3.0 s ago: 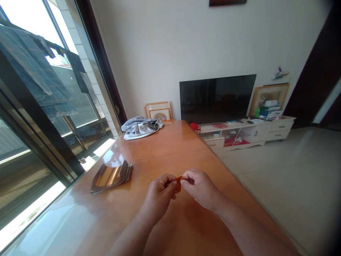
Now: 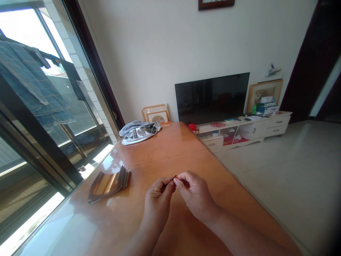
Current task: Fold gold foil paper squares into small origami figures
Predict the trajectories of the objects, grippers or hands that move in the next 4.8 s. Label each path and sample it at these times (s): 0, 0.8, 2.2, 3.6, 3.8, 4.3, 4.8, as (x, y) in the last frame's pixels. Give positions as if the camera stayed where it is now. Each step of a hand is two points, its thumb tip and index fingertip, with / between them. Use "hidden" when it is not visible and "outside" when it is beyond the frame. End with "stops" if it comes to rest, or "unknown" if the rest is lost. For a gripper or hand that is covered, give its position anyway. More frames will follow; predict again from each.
folded gold foil paper: (175, 179) (177, 187) (176, 188) (177, 199) (175, 197) (175, 199) (181, 185)
left hand: (177, 183)/(177, 181) (174, 185)/(176, 188) (177, 186)/(177, 191) (179, 186)/(179, 192) (177, 186)/(176, 192) (177, 185)/(177, 194) (178, 188)/(180, 194)
right hand: (178, 181)/(177, 185) (180, 178)/(179, 184) (181, 183)/(182, 186) (178, 180)/(182, 187) (178, 178)/(180, 187) (176, 183)/(178, 187) (184, 171)/(186, 178)

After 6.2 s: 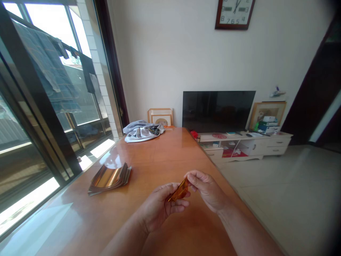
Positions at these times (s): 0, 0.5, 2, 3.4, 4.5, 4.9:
folded gold foil paper: (180, 191) (180, 186) (183, 179) (181, 182) (175, 179) (177, 178)
left hand: (177, 185)/(186, 188) (177, 185)/(182, 185) (172, 179)/(179, 184) (174, 184)/(172, 192) (169, 183)/(168, 189) (173, 183)/(173, 190)
right hand: (190, 176)/(186, 181) (190, 174)/(184, 171) (191, 175)/(193, 178) (178, 188)/(176, 191) (181, 186)/(177, 187) (184, 182)/(184, 188)

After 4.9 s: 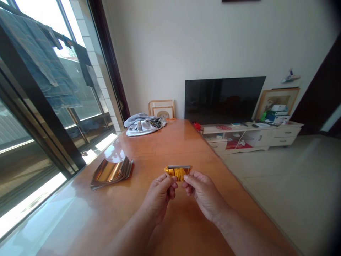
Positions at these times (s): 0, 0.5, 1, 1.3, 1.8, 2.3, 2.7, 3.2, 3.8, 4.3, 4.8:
folded gold foil paper: (178, 173) (177, 175) (176, 175) (178, 173) (175, 175) (174, 175) (173, 176) stops
left hand: (175, 178)/(174, 186) (180, 181)/(180, 188) (178, 181)/(179, 188) (180, 183)/(182, 182) (173, 174)/(175, 177) (173, 174)/(176, 177) (171, 174)/(172, 175) (172, 175)/(175, 180) (169, 172)/(173, 180) (171, 173)/(175, 179) (175, 178)/(177, 179)
right hand: (185, 177)/(186, 183) (190, 174)/(188, 180) (189, 173)/(189, 168) (189, 173)/(190, 173) (187, 178)/(185, 176) (186, 176)/(186, 178) (185, 182)/(182, 179) (183, 180)/(183, 180) (181, 182)/(179, 182) (181, 181)/(179, 180) (181, 184)/(181, 183)

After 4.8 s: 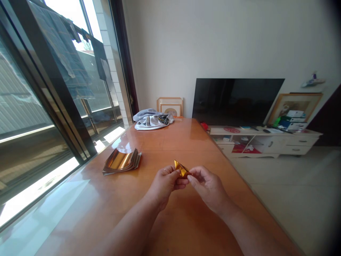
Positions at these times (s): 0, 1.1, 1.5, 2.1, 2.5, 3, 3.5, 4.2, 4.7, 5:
right hand: (191, 177)/(190, 176) (192, 181)/(185, 177) (198, 175)/(194, 173) (197, 178)/(196, 178) (197, 178)/(195, 177) (196, 177)/(195, 178) (194, 177)/(195, 176) (192, 176)/(192, 175) (193, 176)/(190, 176) (197, 175)/(192, 177)

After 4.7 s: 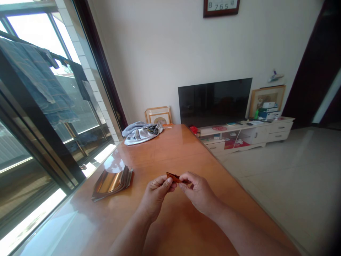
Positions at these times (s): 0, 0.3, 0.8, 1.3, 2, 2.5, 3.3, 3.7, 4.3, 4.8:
left hand: (173, 181)/(177, 181) (174, 181)/(176, 178) (169, 184)/(171, 180) (166, 180)/(167, 174) (168, 180)/(168, 176) (169, 178)/(169, 175) (171, 180)/(172, 174) (172, 181)/(172, 177) (173, 183)/(172, 180) (174, 183)/(172, 182)
right hand: (183, 184)/(180, 184) (187, 183)/(182, 186) (180, 186)/(176, 188) (183, 178)/(184, 173) (184, 178)/(179, 177) (183, 178)/(179, 176) (182, 179)/(177, 175) (184, 178)/(179, 173) (184, 178)/(180, 180) (183, 178)/(180, 181)

